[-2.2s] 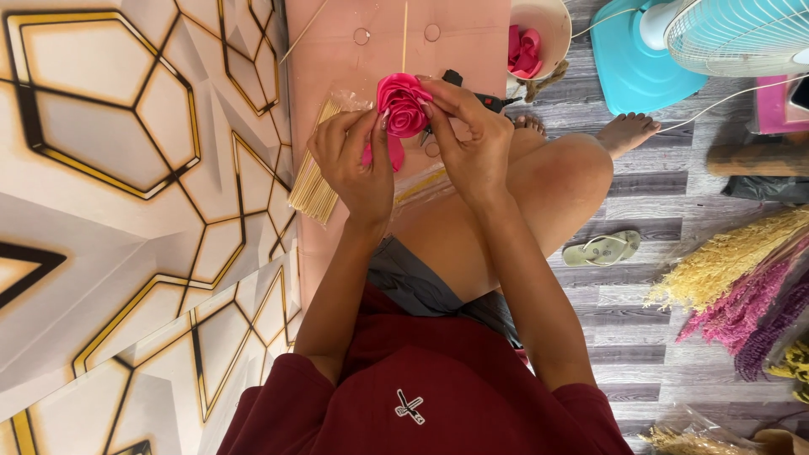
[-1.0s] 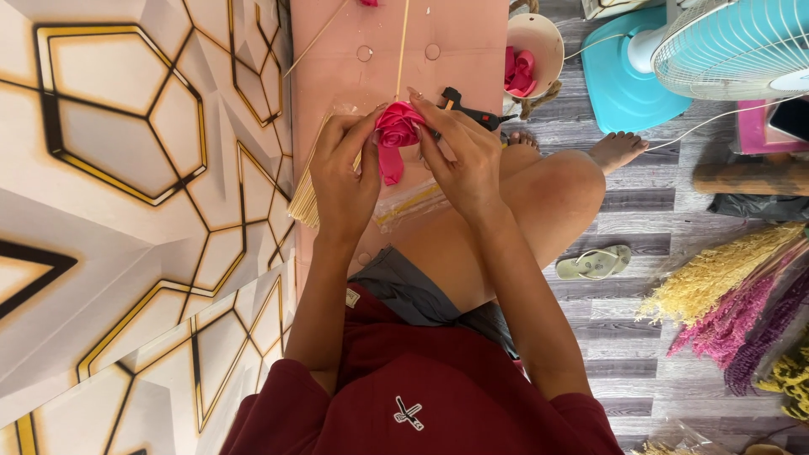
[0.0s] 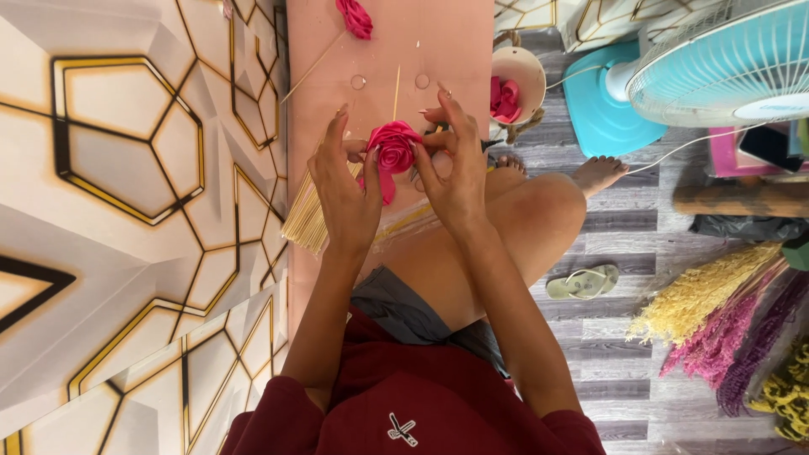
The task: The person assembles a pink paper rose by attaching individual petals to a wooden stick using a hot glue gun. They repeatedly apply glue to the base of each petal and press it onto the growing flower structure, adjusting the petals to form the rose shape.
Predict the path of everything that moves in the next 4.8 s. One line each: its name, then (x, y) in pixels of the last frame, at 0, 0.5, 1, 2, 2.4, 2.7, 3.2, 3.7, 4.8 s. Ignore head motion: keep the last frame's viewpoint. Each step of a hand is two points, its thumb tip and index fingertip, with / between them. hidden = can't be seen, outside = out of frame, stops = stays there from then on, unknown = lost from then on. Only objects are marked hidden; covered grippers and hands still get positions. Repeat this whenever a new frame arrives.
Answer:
pink rose on a wooden stick: (394, 147) (400, 129) (347, 152) (375, 167) (381, 175) (378, 180) (377, 185) (363, 192) (401, 158)
left hand: (372, 150)/(343, 114) (400, 160)/(370, 117) (374, 165)/(382, 167) (403, 182)/(390, 153) (401, 182)/(396, 158) (400, 181)/(396, 160) (401, 182)/(391, 159) (398, 187)/(376, 154) (409, 180)/(400, 168)
right hand: (421, 142)/(448, 93) (426, 136)/(459, 93) (429, 148)/(428, 124) (429, 152)/(425, 133) (419, 164)/(408, 158) (414, 169)/(406, 166) (398, 175)/(397, 170) (392, 186)/(389, 173) (418, 151)/(420, 155)

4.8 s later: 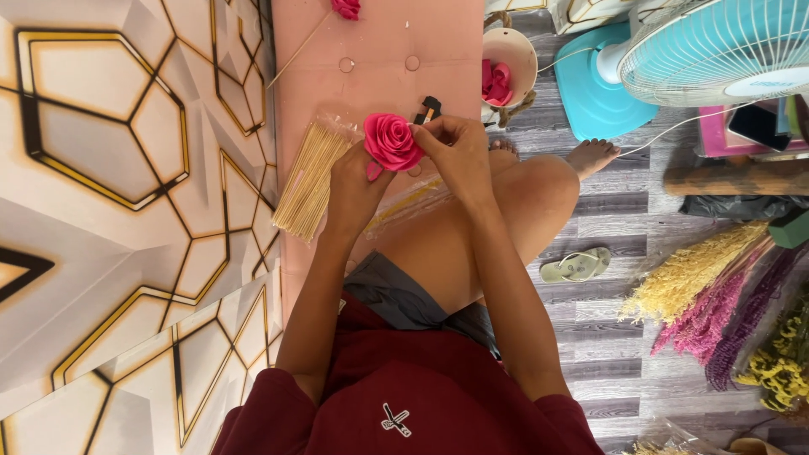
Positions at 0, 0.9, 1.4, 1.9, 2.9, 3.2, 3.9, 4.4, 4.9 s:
pink rose on a wooden stick: (392, 140) (383, 148) (364, 134) (376, 134) (394, 164) (358, 137) (280, 148) (288, 134) (300, 134)
left hand: (401, 163)/(391, 151) (388, 168)/(380, 183) (373, 162)/(376, 169) (381, 163)/(379, 171) (401, 167)/(403, 149) (361, 163)/(369, 160) (300, 157)/(292, 131) (344, 141)/(304, 112) (349, 138)/(330, 124)
right hand: (409, 132)/(412, 137) (403, 136)/(403, 142) (376, 163)/(376, 148) (382, 154)/(384, 152) (405, 139)/(396, 122) (414, 118)/(409, 114) (358, 173)/(352, 168) (377, 117)/(387, 115) (370, 140)/(378, 121)

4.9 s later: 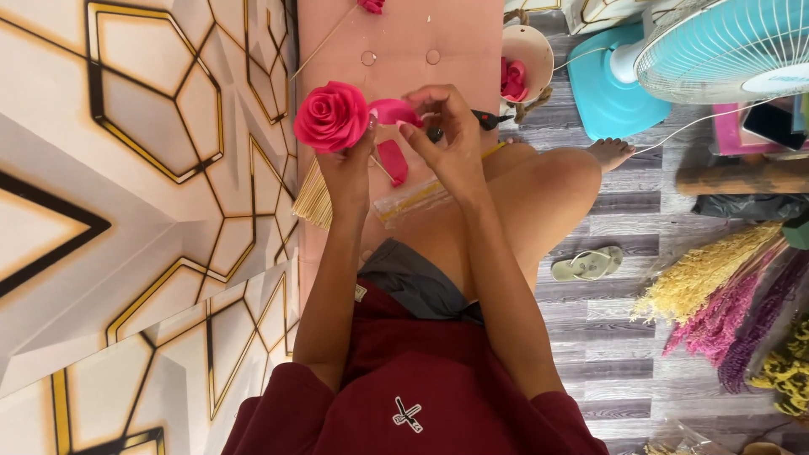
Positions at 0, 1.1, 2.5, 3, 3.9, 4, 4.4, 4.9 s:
pink rose on a wooden stick: (332, 116) (333, 115) (323, 129) (315, 117) (315, 112) (317, 111) (322, 110) (325, 109)
pink petal: (394, 112) (394, 139) (389, 137) (380, 123) (380, 115) (382, 115) (388, 113) (389, 113)
black hot glue gun: (465, 120) (465, 120) (465, 120) (450, 84) (450, 21) (453, 21) (460, 24) (457, 27)
left hand: (379, 121)/(361, 107) (372, 130)/(366, 141) (378, 128)/(373, 125) (368, 114)/(362, 115) (367, 102)/(362, 110) (370, 102)/(365, 111) (375, 102)/(369, 111) (377, 104)/(372, 110)
right hand: (403, 120)/(411, 101) (403, 125)/(404, 115) (484, 123)/(489, 101) (470, 118)/(483, 87) (456, 73)/(479, 56) (457, 74)/(479, 52) (463, 74)/(486, 47) (464, 72)/(485, 46)

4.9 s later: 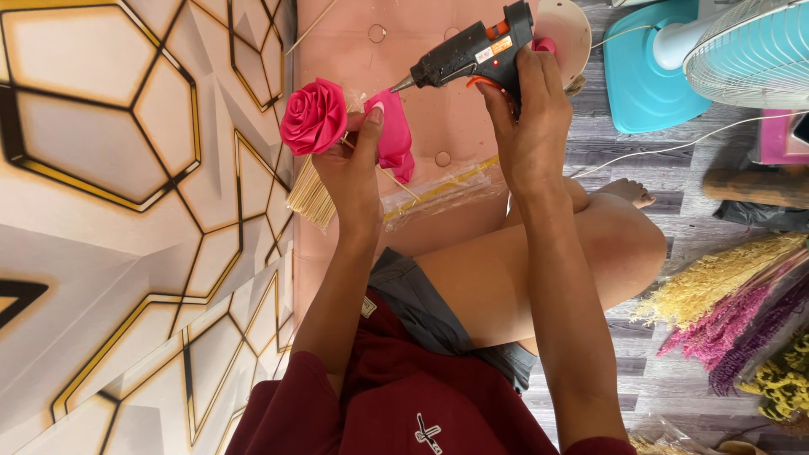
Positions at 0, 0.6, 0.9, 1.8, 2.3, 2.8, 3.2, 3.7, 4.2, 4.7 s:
pink rose on a wooden stick: (315, 116) (317, 111) (314, 111) (334, 95) (361, 89) (354, 89) (349, 94) (343, 95) (343, 94) (352, 98)
pink petal: (391, 124) (394, 118) (391, 119) (417, 107) (438, 108) (428, 116) (427, 123) (427, 127) (427, 131) (434, 133)
black hot glue gun: (480, 54) (487, 47) (480, 47) (481, 96) (490, 131) stops
left hand: (377, 113)/(371, 118) (381, 108)/(374, 113) (378, 108)/(371, 115) (398, 102)/(396, 114) (428, 96)/(415, 97) (411, 94)/(401, 98) (407, 92)/(387, 98) (406, 95)/(393, 111) (407, 97)/(397, 107) (418, 106)/(396, 82)
right hand: (484, 79)/(513, 50) (491, 75)/(520, 48) (487, 73)/(513, 47) (484, 100)/(510, 92) (445, 103)/(449, 83) (441, 106)/(431, 91) (438, 110)/(424, 98) (443, 112)/(422, 109) (451, 122)/(422, 120) (441, 113)/(445, 79)

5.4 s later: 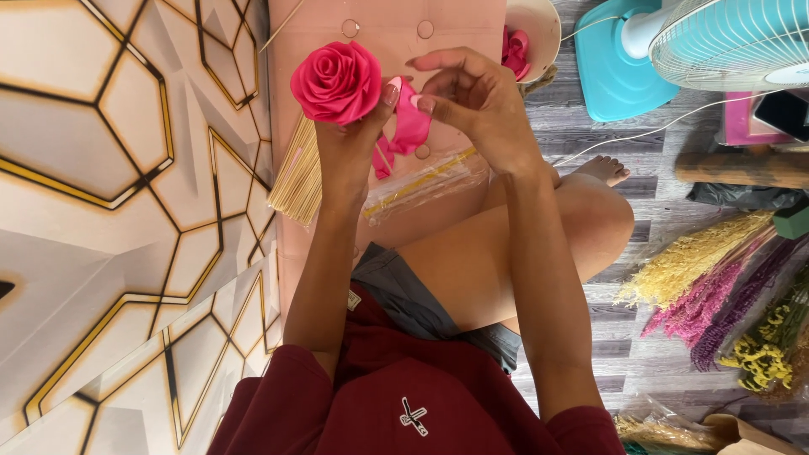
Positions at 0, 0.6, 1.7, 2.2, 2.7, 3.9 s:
pink rose on a wooden stick: (336, 82) (339, 93) (319, 96) (323, 93) (328, 95) (320, 96)
pink petal: (410, 118) (407, 100) (384, 96) (386, 94) (390, 94) (382, 99)
black hot glue gun: (456, 106) (456, 106) (477, 36) (473, 52) (476, 52) (478, 42)
left hand: (397, 96)/(378, 70) (398, 98)/(371, 76) (373, 101)/(327, 70) (375, 97)/(332, 69) (377, 98)/(336, 71) (372, 101)/(339, 80)
right hand: (417, 101)/(417, 67) (427, 76)/(424, 55) (475, 64)/(503, 48) (459, 74)/(487, 69) (462, 76)/(495, 53) (458, 67)/(489, 57)

